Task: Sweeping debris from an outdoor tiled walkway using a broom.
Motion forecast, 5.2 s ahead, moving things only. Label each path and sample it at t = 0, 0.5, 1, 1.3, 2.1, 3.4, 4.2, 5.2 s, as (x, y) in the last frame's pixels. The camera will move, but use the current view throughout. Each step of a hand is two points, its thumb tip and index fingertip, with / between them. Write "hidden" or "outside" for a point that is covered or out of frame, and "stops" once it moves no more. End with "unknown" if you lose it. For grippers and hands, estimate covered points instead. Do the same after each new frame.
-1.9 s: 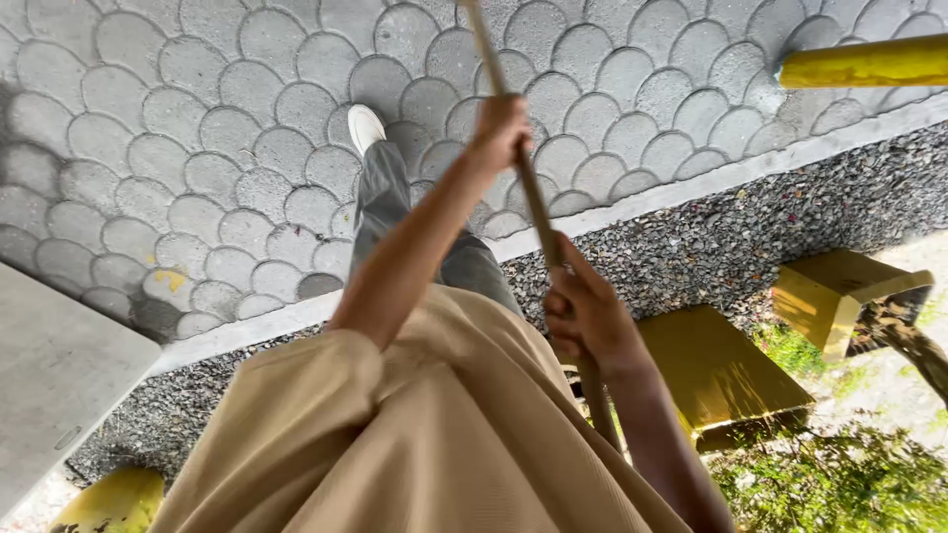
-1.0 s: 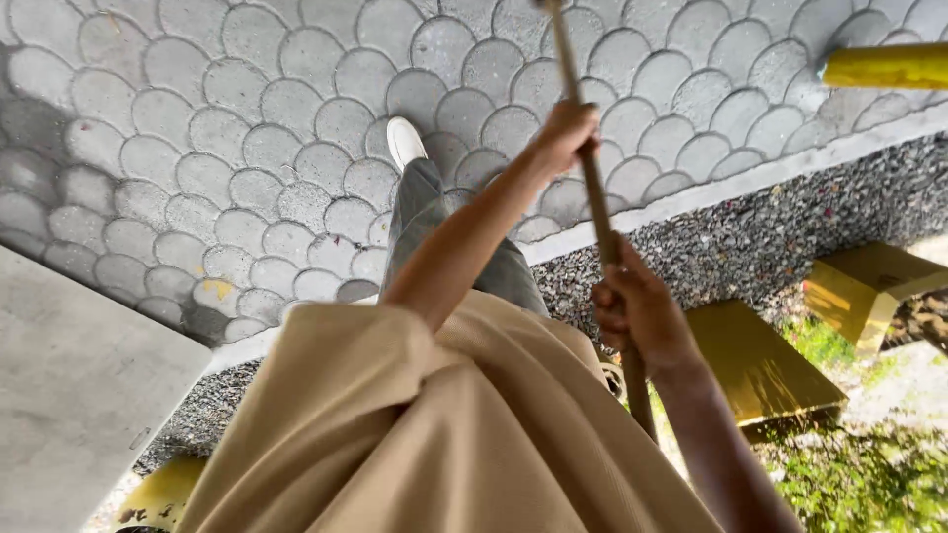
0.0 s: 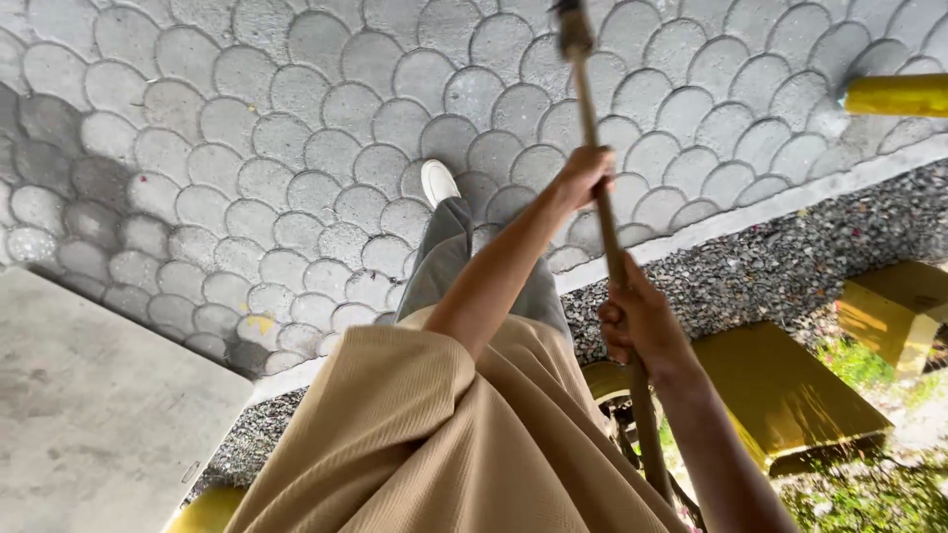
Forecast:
wooden-handled stick broom: (600, 190) (475, 163) (427, 193) (452, 145) (426, 23) (533, 6) (459, 26) outside
left hand: (613, 157)/(613, 160) (484, 141)/(490, 152) (439, 182)/(445, 192) (473, 134)/(478, 143) (425, 26)/(434, 42) (547, 46)/(538, 47) (493, 30)/(492, 40) (391, 7)/(394, 24)
right hand: (615, 284)/(625, 248) (535, 284)/(533, 246) (476, 293)/(475, 253) (517, 279)/(513, 233) (523, 107)/(512, 74) (594, 42)/(579, 47) (453, 93)/(466, 70) outside/(383, 6)

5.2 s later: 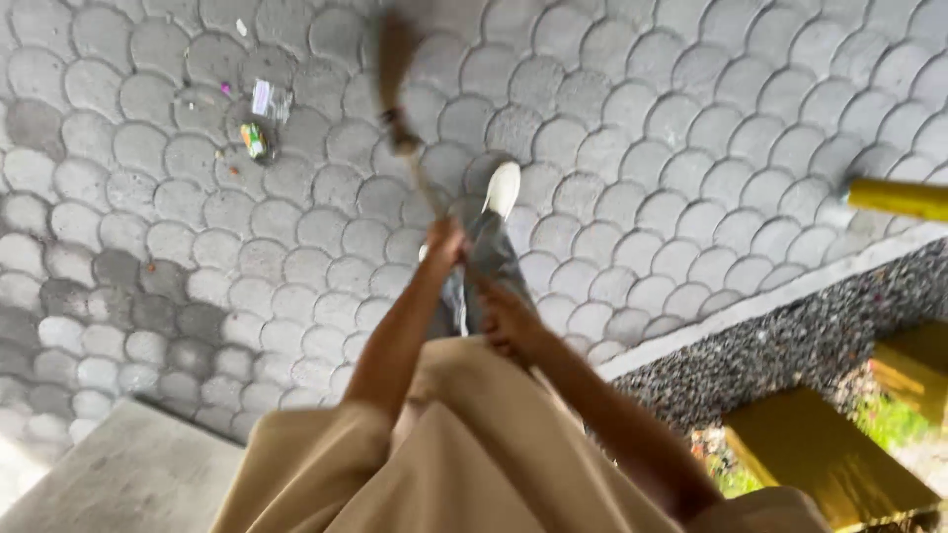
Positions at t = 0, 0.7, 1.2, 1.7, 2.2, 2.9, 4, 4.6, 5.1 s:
wooden-handled stick broom: (444, 230) (515, 164) (523, 95) (451, 162) (615, 60) (496, 3) (407, 15) outside outside
left hand: (461, 235)/(463, 244) (541, 173)/(536, 175) (532, 89)/(531, 90) (459, 156)/(464, 159) (616, 44)/(616, 57) (510, 16)/(516, 27) (446, 48)/(447, 53) outside outside
right hand: (489, 293)/(480, 292) (573, 243)/(558, 225) (597, 172)/(585, 154) (507, 218)/(502, 201) (641, 115)/(642, 92) (554, 51)/(551, 43) (432, 63)/(435, 37) outside outside

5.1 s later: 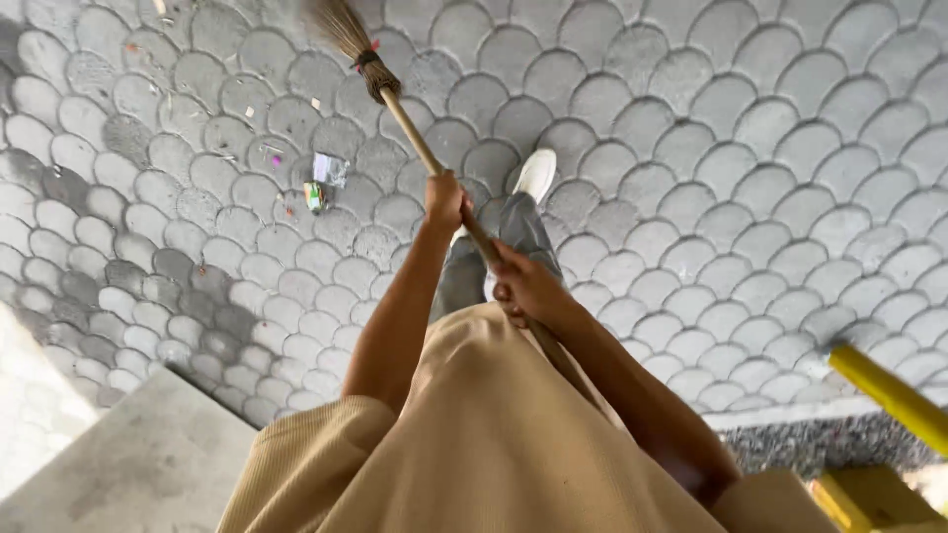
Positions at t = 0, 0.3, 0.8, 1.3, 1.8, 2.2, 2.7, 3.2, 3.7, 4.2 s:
wooden-handled stick broom: (447, 190) (615, 162) (461, 164) (682, 118) (532, 71) (506, 76) (556, 46) (434, 156) (572, 250) (476, 193)
left hand: (449, 174)/(460, 189) (621, 137)/(623, 148) (468, 156)/(477, 159) (689, 115)/(683, 122) (550, 61)/(552, 69) (527, 81)/(530, 86) (578, 48)/(579, 48) (454, 152)/(461, 169) (585, 244)/(584, 245) (490, 171)/(496, 174)
right hand: (495, 271)/(495, 241) (643, 270)/(648, 232) (517, 236)/(514, 210) (693, 200)/(700, 172) (588, 175)/(588, 143) (525, 154)/(533, 122) (557, 162)/(573, 132) (459, 260)/(468, 233) (561, 368)/(567, 339) (509, 320)/(516, 283)

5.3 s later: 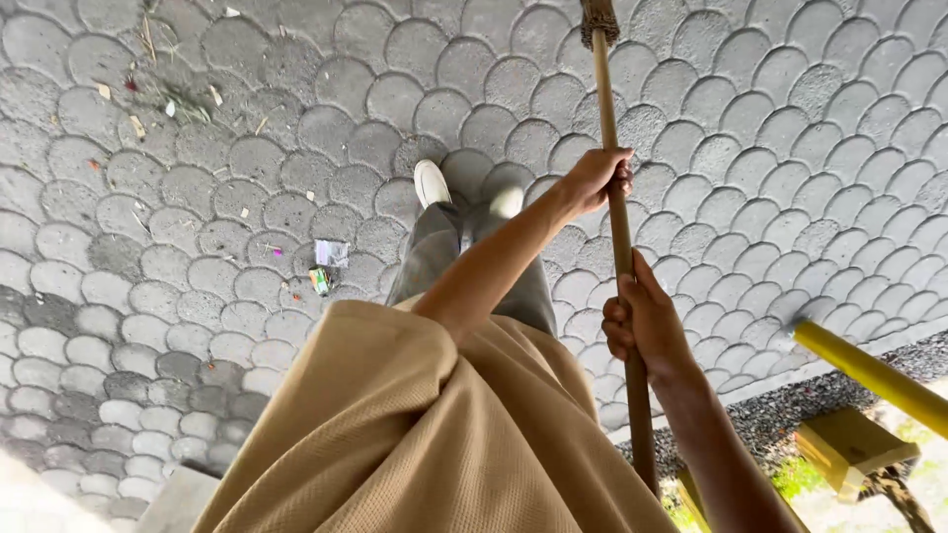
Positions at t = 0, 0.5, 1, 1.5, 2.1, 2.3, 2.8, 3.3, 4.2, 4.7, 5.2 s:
wooden-handled stick broom: (615, 187) (435, 156) (556, 111) (685, 15) (507, 19) outside outside outside outside outside outside
left hand: (623, 152)/(614, 160) (434, 130)/(434, 140) (562, 101)/(565, 108) (670, 4)/(672, 15) (500, 27)/(504, 36) outside outside outside outside outside outside
right hand: (619, 277)/(626, 249) (520, 223)/(507, 197) (616, 175)/(606, 164) (756, 90)/(746, 62) (623, 55)/(600, 41) (745, 7)/outside (581, 8)/outside outside outside outside outside

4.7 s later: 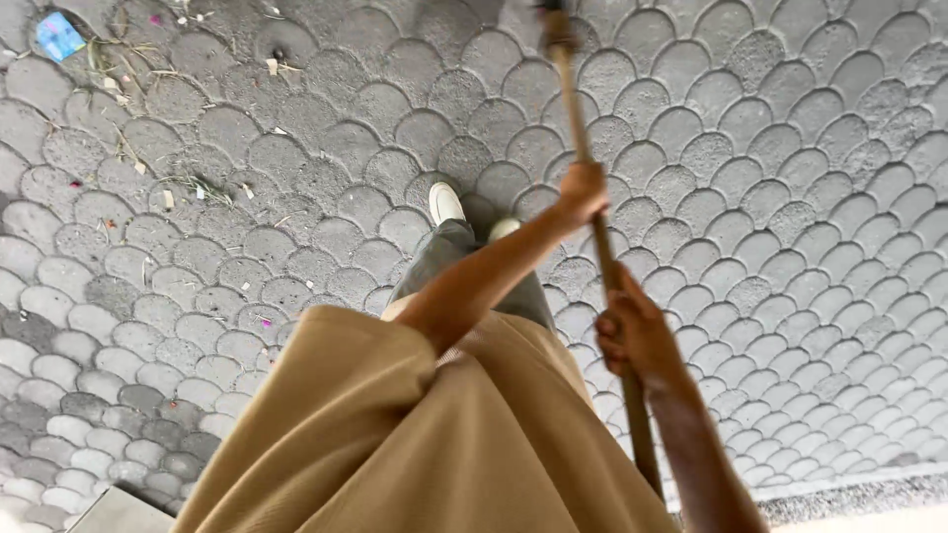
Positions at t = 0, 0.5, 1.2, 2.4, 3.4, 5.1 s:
wooden-handled stick broom: (590, 192) (465, 167) (586, 134) outside outside (499, 19)
left hand: (597, 185)/(591, 179) (470, 158)/(477, 167) (587, 154)/(581, 157) outside outside (513, 68)/(515, 63)
right hand: (612, 293)/(618, 259) (514, 241)/(511, 219) (659, 201)/(651, 176) outside outside outside

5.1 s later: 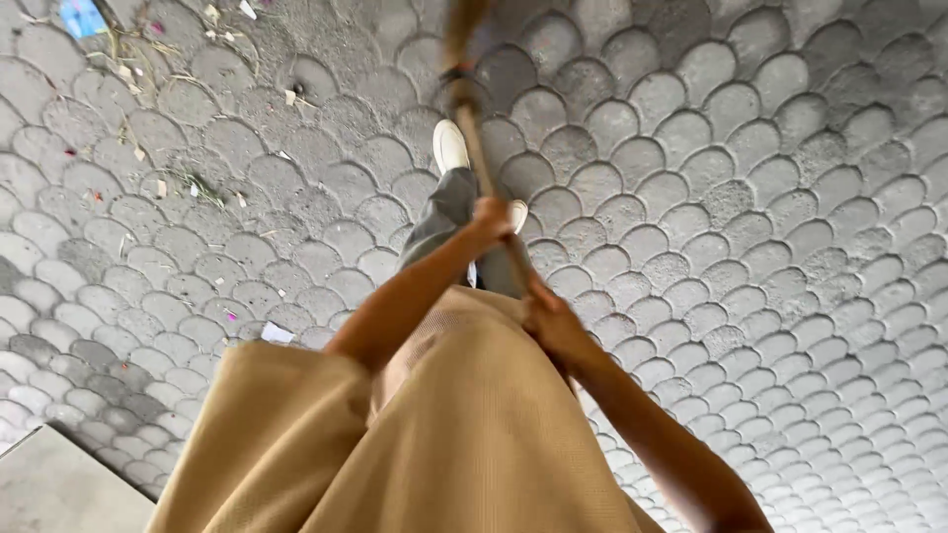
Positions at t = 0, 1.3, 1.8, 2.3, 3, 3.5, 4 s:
wooden-handled stick broom: (495, 216) (516, 35) (652, 22) outside outside outside outside
left hand: (506, 219)/(509, 212) (504, 28)/(515, 38) (647, 27)/(640, 28) outside outside outside outside
right hand: (533, 303)/(538, 268) (583, 142)/(589, 90) (722, 91)/(715, 50) outside outside outside outside

